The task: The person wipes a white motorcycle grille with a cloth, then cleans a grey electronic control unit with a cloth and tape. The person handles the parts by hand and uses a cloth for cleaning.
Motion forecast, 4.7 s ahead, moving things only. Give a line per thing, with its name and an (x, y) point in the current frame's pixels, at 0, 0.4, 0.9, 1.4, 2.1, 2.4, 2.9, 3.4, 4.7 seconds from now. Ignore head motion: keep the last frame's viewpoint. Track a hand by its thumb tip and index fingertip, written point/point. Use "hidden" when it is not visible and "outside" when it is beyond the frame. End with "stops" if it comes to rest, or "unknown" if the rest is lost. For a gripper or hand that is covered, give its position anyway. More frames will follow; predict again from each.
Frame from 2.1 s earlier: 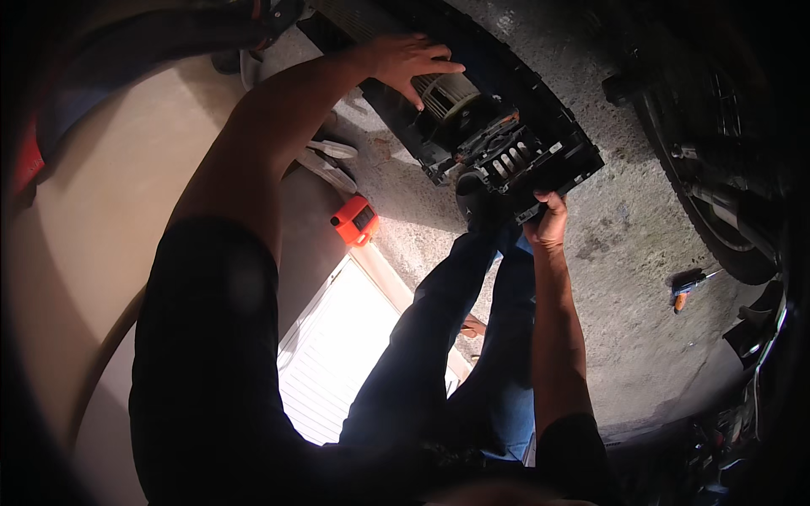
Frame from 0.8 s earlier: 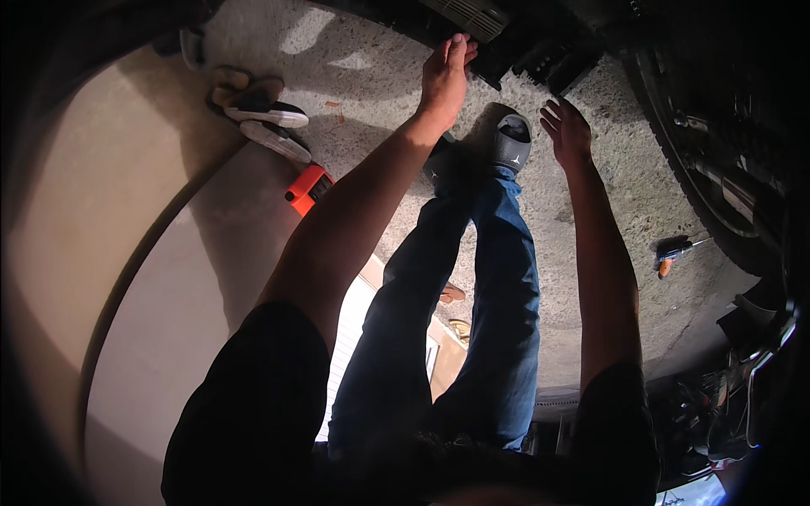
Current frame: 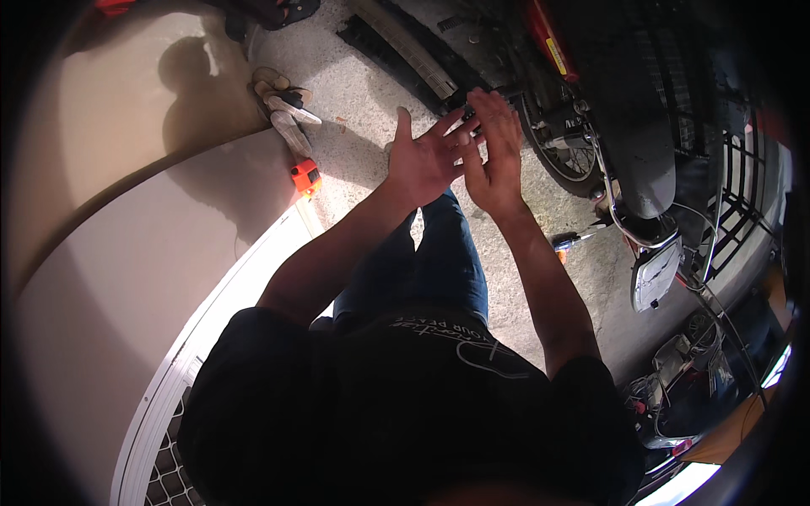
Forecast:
left hand: (396, 109)/(467, 111) (498, 307)/(548, 215) (452, 96)/(480, 67) (308, 69)/(486, 111) outside outside/(435, 4) (307, 16)/(369, 16) unknown
right hand: (463, 139)/(472, 105) (549, 140)/(505, 124) (450, 290)/(397, 126) (547, 93)/(546, 110) (579, 141)/(601, 103) unknown

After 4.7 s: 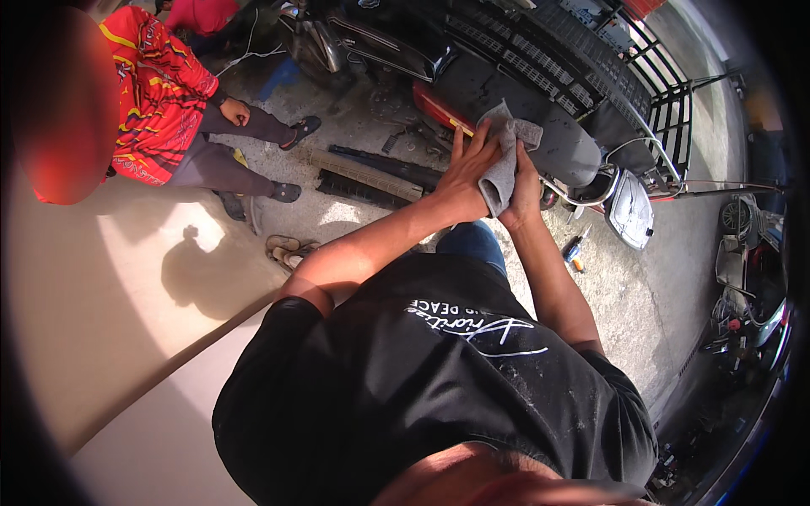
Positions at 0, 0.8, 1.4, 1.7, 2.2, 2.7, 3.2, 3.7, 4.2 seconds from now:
grey cloth: (505, 154) outside outside outside (518, 186) (599, 277) (650, 363) (621, 355) (648, 342)
white lattice mesh grille: hidden outside outside outside (575, 104) (567, 227) (572, 280) (566, 338) (558, 332)
left hand: (506, 191)/(507, 147) (437, 201)/(409, 192) (463, 136)/(458, 129) (507, 49)/(505, 21) (477, 158)/(521, 134) (485, 329)/(529, 274) (490, 415)/(516, 334) (504, 427)/(529, 370) (450, 436)/(494, 380)
right hand: (518, 145)/(493, 135) outside outside outside (532, 232)/(525, 203) (601, 280)/(609, 272) (661, 342)/(685, 336) (618, 346)/(619, 338) (653, 346)/(664, 335)

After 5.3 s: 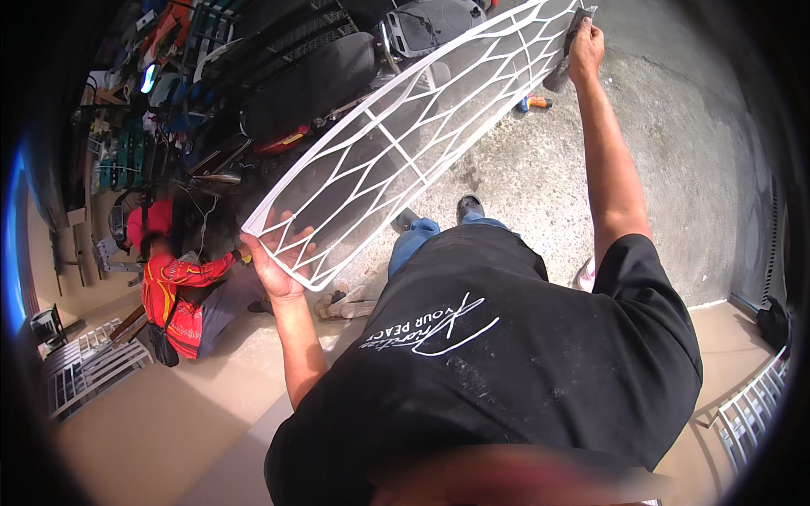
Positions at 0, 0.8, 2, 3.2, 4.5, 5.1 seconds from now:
grey cloth: (568, 53) outside outside (447, 145) (442, 192) (386, 189)
white lattice mesh grille: (411, 126) (379, 39) (416, 59) (344, 165) (355, 203) (402, 200)
left hand: (236, 242)/(272, 208) (370, 133)/(363, 81) (392, 108)/(387, 71) (255, 172)/(255, 149) (335, 228)/(356, 185) (418, 217)/(426, 190)
right hand: (581, 19)/(579, 25) outside outside (458, 121)/(453, 99) (431, 196)/(436, 165) (378, 192)/(382, 148)

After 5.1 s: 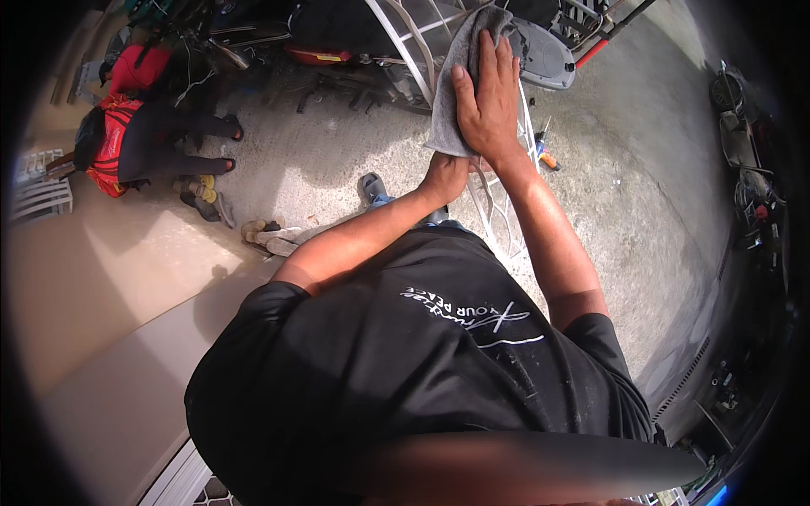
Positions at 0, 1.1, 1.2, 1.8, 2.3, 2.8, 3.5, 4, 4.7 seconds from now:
grey cloth: (463, 82) outside outside outside (534, 179) (519, 228) (508, 0) outside (454, 76)
white lattice mesh grille: (456, 114) (506, 98) (508, 101) (504, 88) (436, 86) (435, 56) outside outside hidden
left hand: (469, 135)/(480, 122) (480, 64)/(490, 54) (485, 62)/(495, 55) (469, 56)/(473, 27) (376, 55)/(388, 33) outside (328, 112)/(341, 118) (274, 151)/(289, 152) (441, 83)/(450, 86)
right hand: (456, 79)/(489, 45) outside outside outside (540, 177)/(533, 186) (537, 213)/(519, 214) outside outside (460, 83)/(464, 66)

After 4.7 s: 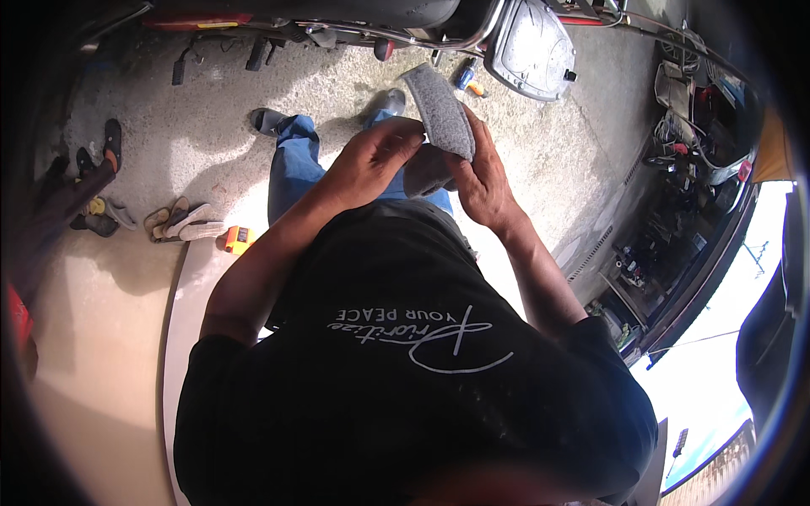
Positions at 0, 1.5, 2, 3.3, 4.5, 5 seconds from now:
grey cloth: (437, 126) (611, 173) (640, 139) (648, 38) outside outside
left hand: (417, 142)/(423, 128) (632, 201)/(628, 198) (654, 125)/(649, 124) outside unknown
right hand: (448, 157)/(455, 109) (597, 170)/(587, 163) (638, 135)/(632, 125) (648, 45)/(642, 36) unknown

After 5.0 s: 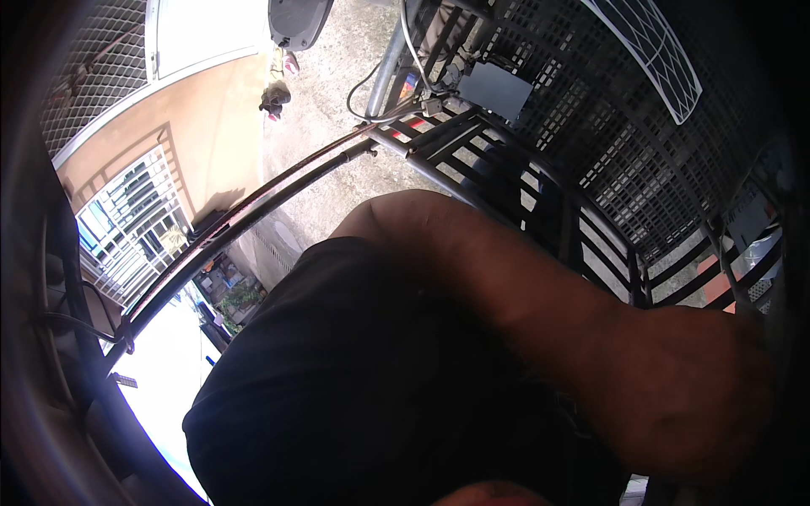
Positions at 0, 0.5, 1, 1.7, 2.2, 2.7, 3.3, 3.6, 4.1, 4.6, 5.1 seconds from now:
grey cloth: (639, 202) (641, 214) (642, 227) (606, 235) (595, 190) (557, 200) (580, 223) (562, 253) (550, 259) (550, 257) (551, 252)
round white motor: (660, 215) (636, 234) (609, 252) (558, 284) (549, 257) (493, 242) (499, 187) (531, 130) (534, 134) (526, 131) (526, 131)
grey electronic control box: (495, 90) (495, 90) (495, 90) (495, 90) (495, 90) (495, 90) (495, 90) (495, 90) (495, 90) (452, 97) (464, 97)
left hand: (686, 482)/(701, 439) (652, 445)/(673, 413) (614, 246)/(625, 185) (559, 198)/(588, 198) (560, 208)/(570, 181) (507, 156)/(542, 184) (516, 143)/(535, 145) (539, 106)/(545, 115) (540, 115)/(541, 127) (440, 92)/(435, 118) (431, 78)/(452, 85)
right hand: (684, 287)/(691, 268) (701, 298)/(710, 275) (601, 227)/(640, 205) (593, 229)/(615, 203) (602, 217)/(593, 195) (561, 235)/(569, 201) (614, 225)/(606, 212) (570, 254)/(575, 247) (553, 274)/(556, 271) (553, 270)/(556, 269) (552, 266)/(557, 262)

